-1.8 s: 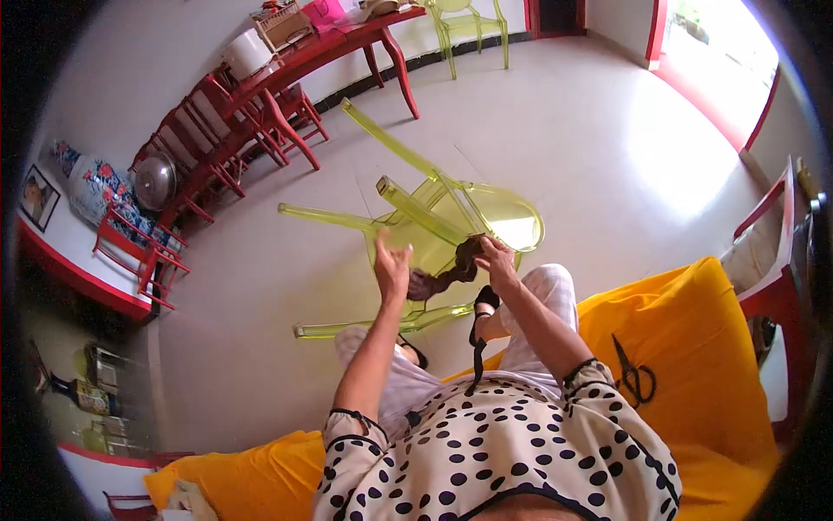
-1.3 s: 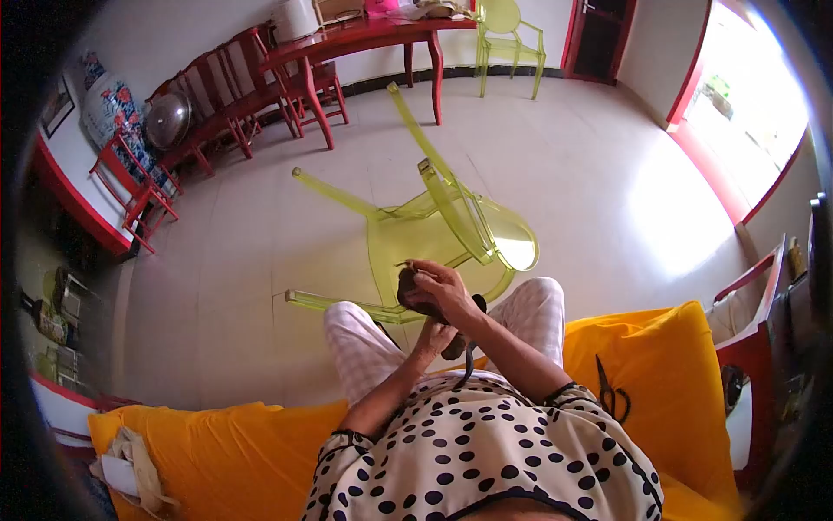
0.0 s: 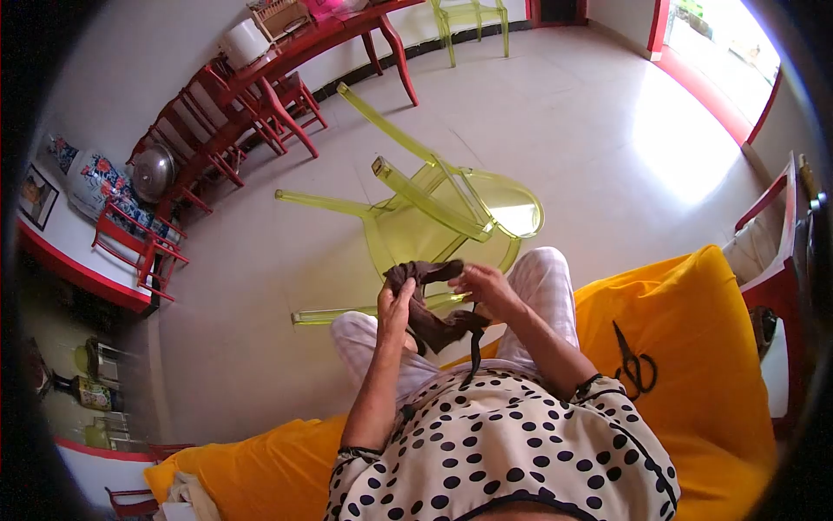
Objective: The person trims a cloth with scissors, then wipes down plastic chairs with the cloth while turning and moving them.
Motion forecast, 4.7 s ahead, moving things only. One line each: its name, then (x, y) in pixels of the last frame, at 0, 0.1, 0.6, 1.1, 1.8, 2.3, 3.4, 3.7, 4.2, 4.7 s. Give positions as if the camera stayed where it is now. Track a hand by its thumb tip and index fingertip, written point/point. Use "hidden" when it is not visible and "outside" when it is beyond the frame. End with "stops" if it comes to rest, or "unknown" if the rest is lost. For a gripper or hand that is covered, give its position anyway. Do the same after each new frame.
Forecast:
dark brown cloth: (427, 310) (435, 310) (461, 286) (469, 214) (432, 196) (449, 179) (440, 194) (444, 194) (452, 202) (454, 200)
translucent green plastic chair: (435, 224) (435, 224) (435, 224) (432, 227) (424, 237) stops
left hand: (412, 281)/(413, 275) (430, 276)/(430, 272) (427, 238)/(419, 238) (393, 136)/(399, 141) (392, 137)/(395, 135) (394, 139)/(398, 139) stops
right hand: (467, 267)/(458, 274) (456, 283)/(446, 288) (469, 279)/(458, 282) (464, 180)/(455, 170) (404, 157)/(400, 165) (437, 153)/(428, 146) (419, 171)/(411, 161) (413, 176)/(408, 163) (412, 176)/(404, 168) (408, 166)/(403, 161)

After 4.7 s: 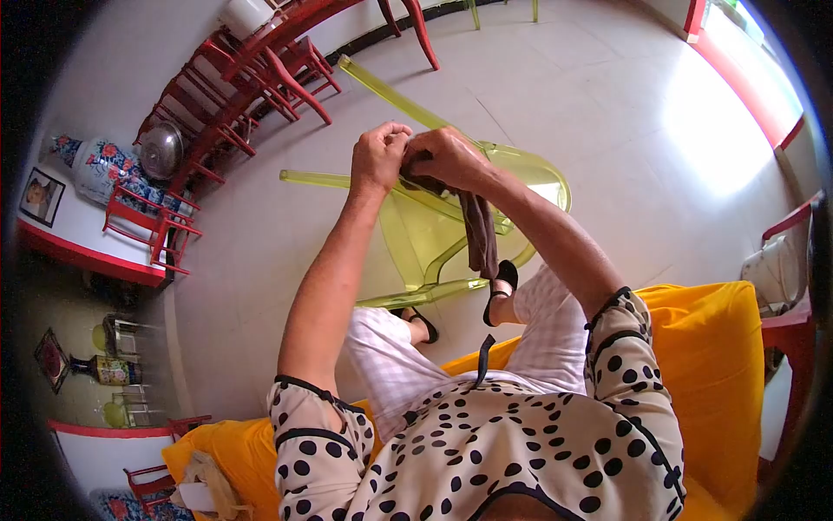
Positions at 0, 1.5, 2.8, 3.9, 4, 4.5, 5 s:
dark brown cloth: (471, 214) (451, 206) (454, 213) (460, 222) (470, 230) (456, 218) (445, 209)
left hand: (402, 136)/(406, 137) (392, 130)/(395, 123) (397, 131)/(401, 127) (395, 136)/(401, 134) (398, 136)/(401, 134) (420, 137)/(416, 146) (420, 165)/(413, 164)
right hand: (416, 170)/(410, 162) (405, 173)/(410, 177) (419, 171)/(421, 182) (431, 174)/(435, 182) (439, 184)/(444, 191) (431, 171)/(429, 179) (429, 153)/(424, 149)

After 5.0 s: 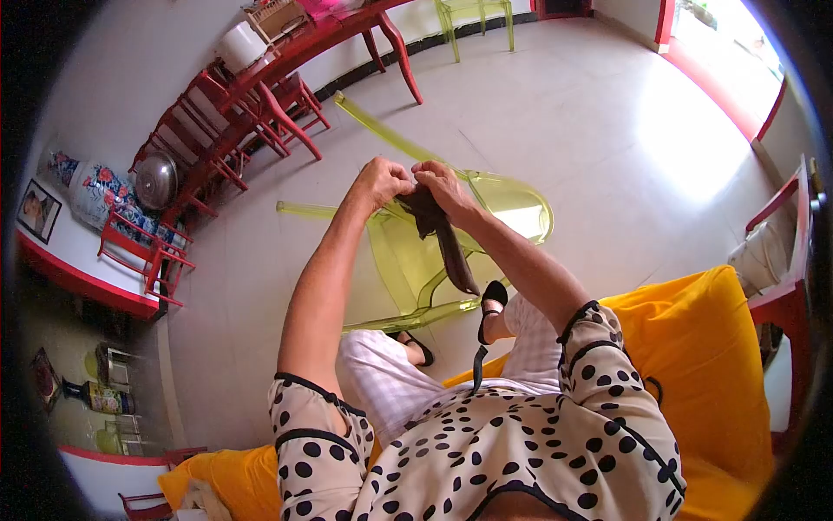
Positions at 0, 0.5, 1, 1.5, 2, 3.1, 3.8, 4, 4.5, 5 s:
dark brown cloth: (435, 227) (440, 236) (447, 246) (436, 245) (435, 244) (432, 240) (430, 241) (429, 240) (428, 240) (441, 256)
black scissors: (653, 388) (647, 388) (640, 387) (621, 401) (492, 254) (452, 206) (448, 209) (449, 214) (428, 201) (456, 216)
left hand: (412, 189)/(406, 188) (409, 186)/(401, 186) (409, 181)/(396, 183) (411, 184)/(403, 185) (410, 186)/(402, 185) (413, 175)/(407, 175) (407, 171)/(403, 173) stops
right hand: (419, 177)/(414, 175) (502, 213)/(494, 207) (648, 390)/(651, 388) (623, 406)/(632, 390) (513, 264)/(513, 241) (481, 216)/(457, 193) (469, 221)/(449, 203) (472, 226)/(448, 204) (459, 206)/(440, 201) (479, 216)/(465, 211)

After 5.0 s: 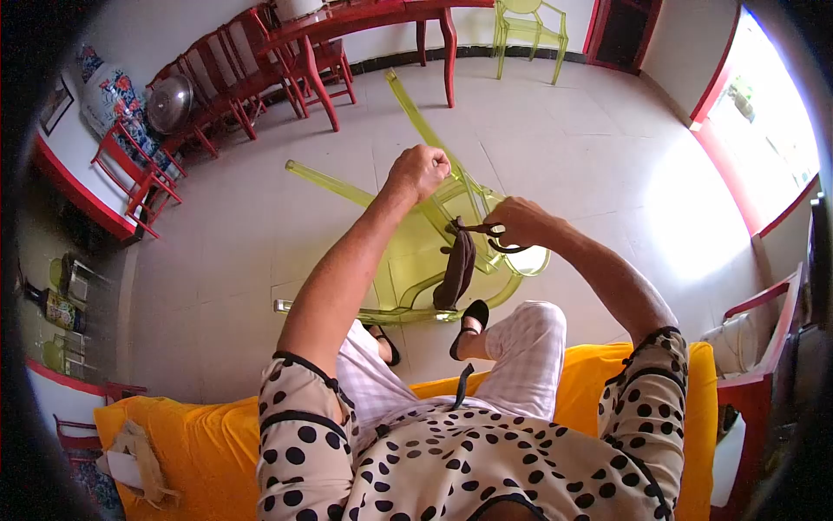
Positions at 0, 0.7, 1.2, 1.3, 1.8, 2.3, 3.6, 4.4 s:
dark brown cloth: (457, 264) (450, 247) (450, 256) (453, 254) (437, 287) (421, 317) (466, 278) (435, 216)
black scissors: (495, 232) (489, 210) (494, 237) (489, 246) (471, 326) (521, 376) hidden hidden
left hand: (445, 168)/(441, 170) (447, 157)/(440, 170) (443, 153)/(440, 164) (441, 146)/(437, 156) (447, 301)/(450, 303) (445, 302)/(437, 288) (470, 260)/(476, 265) (410, 173)/(421, 163)
right hand: (503, 236)/(490, 227) (505, 220)/(475, 203) (494, 248)/(479, 223) (487, 258)/(481, 232) (462, 343)/(456, 308) (526, 403)/(518, 370) (390, 193)/(395, 187) (388, 163)/(383, 158)

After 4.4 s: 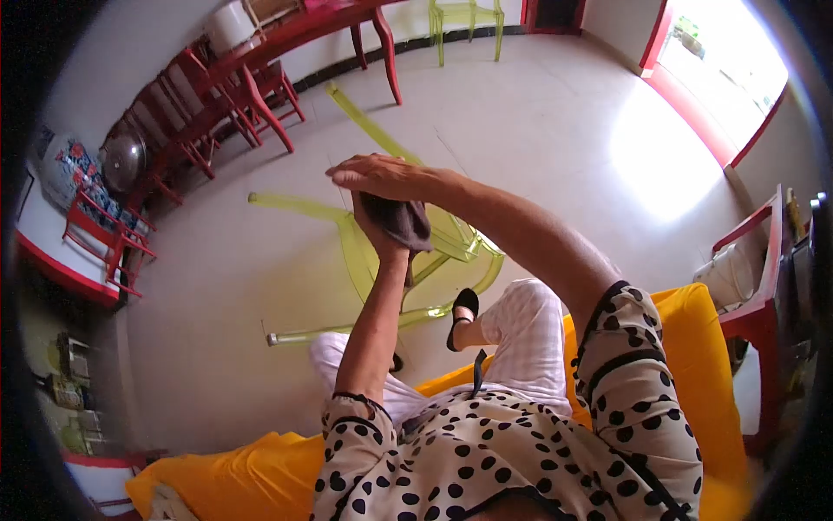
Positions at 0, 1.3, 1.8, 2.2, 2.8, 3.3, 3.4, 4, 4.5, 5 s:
dark brown cloth: (401, 221) (396, 200) (330, 150) (462, 340) (395, 217) (435, 242) (445, 246) (491, 236) (471, 242) (447, 235)
translucent green plastic chair: (411, 240) (440, 258) (440, 258) (440, 258) (417, 243) (410, 242) (421, 239) (468, 230) (484, 221) (491, 214)
left hand: (367, 184)/(375, 172) (364, 168)/(373, 160) (277, 105)/(292, 89) (466, 348)/(493, 324) (382, 158)/(392, 163) (380, 159)/(392, 168) (383, 159)/(394, 168) (388, 160)/(398, 175) (393, 159)/(400, 175) (387, 161)/(394, 176)
right hand: (343, 180)/(338, 174) (451, 329)/(454, 327) (449, 330)/(447, 331) (422, 348)/(421, 321) (407, 203)/(398, 177) (442, 224)/(437, 216) (449, 227)/(443, 222) (504, 225)/(498, 224) (462, 226)/(459, 236) (440, 233)/(440, 224)

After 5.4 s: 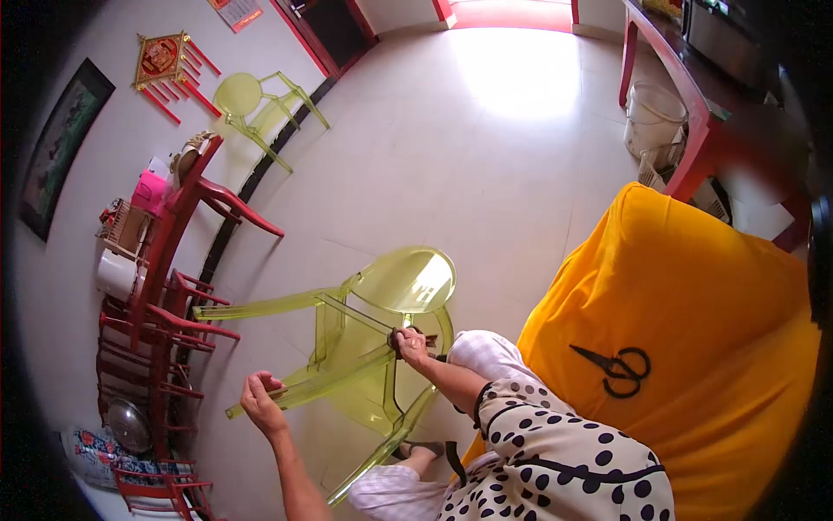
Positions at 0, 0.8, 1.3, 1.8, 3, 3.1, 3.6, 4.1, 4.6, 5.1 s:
dark brown cloth: (401, 341) (318, 411) (341, 399) (384, 368) (274, 417) (277, 421) (360, 463) (327, 408) (397, 396) (264, 371)
translucent green plastic chair: (367, 344) (363, 391) (358, 388) (341, 375) (366, 416) (368, 417) (375, 392) (366, 365) (312, 388) (296, 361)
left hand: (249, 375)/(268, 377) (248, 380)/(265, 376) (249, 378)/(267, 376) (249, 378)/(267, 376) (265, 422)/(270, 399) (275, 427)/(278, 405) (331, 452)/(340, 437) (278, 399)/(276, 374) (350, 364)/(357, 355) (239, 374)/(254, 357)
right hand: (394, 334)/(394, 333) (277, 393)/(278, 389) (306, 377)/(311, 376) (359, 352)/(359, 353) (237, 410)/(248, 424) (234, 421)/(250, 433) (254, 446)/(243, 431) (263, 384)/(247, 373) (253, 407)/(252, 410) (255, 412)/(260, 408)

